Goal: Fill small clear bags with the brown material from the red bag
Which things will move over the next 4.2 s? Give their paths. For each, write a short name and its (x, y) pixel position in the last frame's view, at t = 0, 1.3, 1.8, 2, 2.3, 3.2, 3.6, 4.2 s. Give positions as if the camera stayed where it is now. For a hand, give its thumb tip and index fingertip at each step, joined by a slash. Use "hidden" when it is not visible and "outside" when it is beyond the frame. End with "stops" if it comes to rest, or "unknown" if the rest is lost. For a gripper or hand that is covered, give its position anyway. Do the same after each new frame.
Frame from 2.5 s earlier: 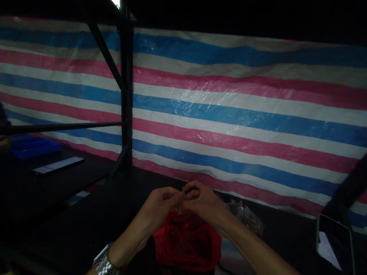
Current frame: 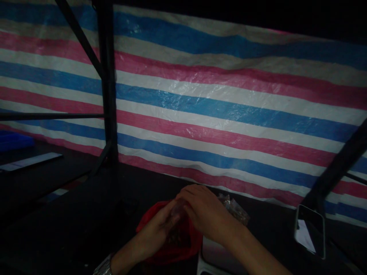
small clear plastic bag: (177, 212) (171, 213) (160, 180) (163, 189) (158, 194) stops
small clear plastic bag: hidden hidden hidden hidden (232, 206) (178, 198) (167, 197) (178, 196)
left hand: (182, 213)/(189, 200) (174, 207)/(184, 205) (162, 179)/(160, 178) (164, 187)/(161, 182) (158, 189)/(155, 184) (180, 192)/(174, 203) (169, 180)/(175, 193) (187, 199)/(185, 190)
right hand: (187, 203)/(175, 203) (183, 201)/(179, 206) (228, 182)/(223, 185) (230, 204)/(220, 205) (233, 201)/(228, 205) (181, 198)/(179, 202) (179, 202)/(176, 203) (197, 199)/(191, 198)

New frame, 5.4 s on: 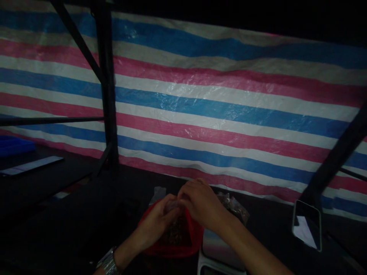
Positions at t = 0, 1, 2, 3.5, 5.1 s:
small clear plastic bag: (172, 205) (161, 192) hidden hidden hidden
small clear plastic bag: hidden (219, 200) (183, 187) (166, 193) (177, 209)
right hand: (179, 201)/(177, 203) (220, 197)/(216, 194) (182, 191)/(184, 181) (183, 211)/(174, 208) (188, 200)/(180, 196)

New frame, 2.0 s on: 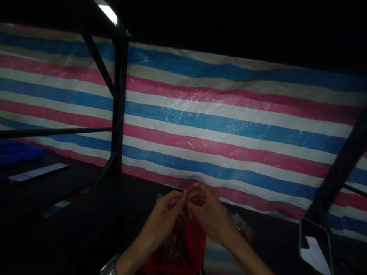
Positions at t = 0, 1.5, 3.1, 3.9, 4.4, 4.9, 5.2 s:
small clear plastic bag: (185, 200) (168, 205) (179, 223) (177, 215) (168, 209) (162, 204) hidden
small clear plastic bag: hidden hidden hidden hidden hidden (225, 214) (226, 202)
left hand: (192, 196)/(189, 205) (179, 202)/(178, 207) (181, 233)/(189, 210) (184, 219)/(183, 203) unknown
right hand: (184, 204)/(186, 193) (184, 226)/(175, 221) (189, 214)/(182, 209) (198, 212)/(191, 197) (230, 196)/(224, 189) (229, 213)/(221, 214) (233, 195)/(231, 200)

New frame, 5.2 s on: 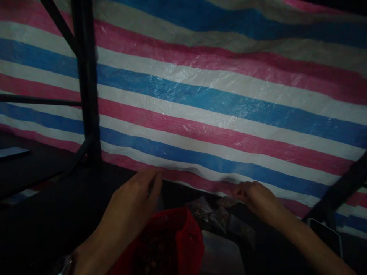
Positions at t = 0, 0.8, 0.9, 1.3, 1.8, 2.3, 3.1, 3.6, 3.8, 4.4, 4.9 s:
small clear plastic bag: (228, 202) (170, 230) (169, 228) (152, 214) (155, 218) (168, 235) (161, 237) (163, 238) (164, 233) (156, 205) (161, 199)
left hand: (159, 179)/(161, 183) (168, 215)/(171, 231) (161, 218)/(163, 235) (149, 194)/(159, 228) (170, 222)/(169, 206) (179, 247)/(185, 216) (163, 266)/(179, 205) (155, 268)/(172, 204) (160, 266)/(174, 204) (160, 205)/(169, 191) (157, 210)/(157, 196)
right hand: (237, 194)/(233, 199) (171, 223)/(169, 231) (172, 221)/(168, 226) (171, 217)/(164, 223) (181, 240)/(173, 244) (181, 225)/(170, 226) (174, 219)/(167, 225) (177, 219)/(170, 222) (179, 217)/(171, 220) (183, 207)/(174, 190) (236, 218)/(226, 214)

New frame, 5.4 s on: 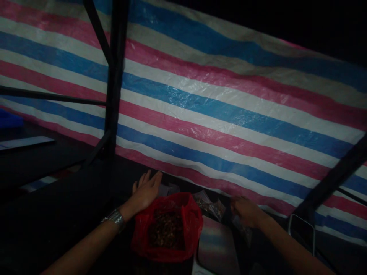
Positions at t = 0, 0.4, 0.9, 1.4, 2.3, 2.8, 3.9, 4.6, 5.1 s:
small clear plastic bag: (236, 212) (227, 182) (172, 182) (175, 196) (167, 195) (176, 197) (179, 215) (177, 205) (165, 186)
left hand: (163, 186)/(161, 175) (183, 177)/(184, 186) (185, 188)/(181, 197) (184, 193)/(175, 205) (167, 181)/(174, 194) (183, 200)/(180, 187) (166, 232)/(178, 194) (176, 208)/(180, 194) (161, 181)/(160, 180)
right hand: (241, 211)/(234, 215) (226, 174)/(223, 176) (177, 196)/(174, 180) (171, 204)/(175, 183) (179, 204)/(169, 197) (196, 223)/(185, 216) (186, 202)/(184, 202) (185, 195)/(180, 191) (219, 208)/(217, 210)

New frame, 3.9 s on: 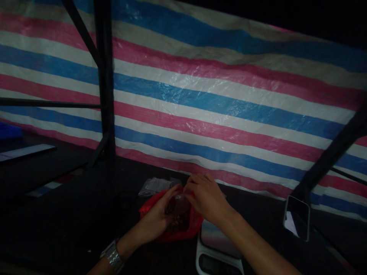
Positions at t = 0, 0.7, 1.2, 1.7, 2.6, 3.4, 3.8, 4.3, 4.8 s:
small clear plastic bag: (179, 203) (177, 194) (165, 179) (166, 178) (166, 178) hidden hidden hidden hidden
small clear plastic bag: hidden hidden (215, 198) (213, 196) (206, 192) (185, 190) (170, 192) (175, 185) (183, 196)
left hand: (170, 219)/(179, 186) (177, 197)/(181, 186) (162, 176)/(161, 175) (155, 171)/(158, 171) (202, 190)/(202, 198) (182, 188)/(177, 199) (175, 178)/(175, 187) (185, 187)/(180, 178) (189, 196)/(187, 184)
right hand: (186, 192)/(184, 192) (184, 185)/(179, 182) (218, 195)/(217, 197) unknown

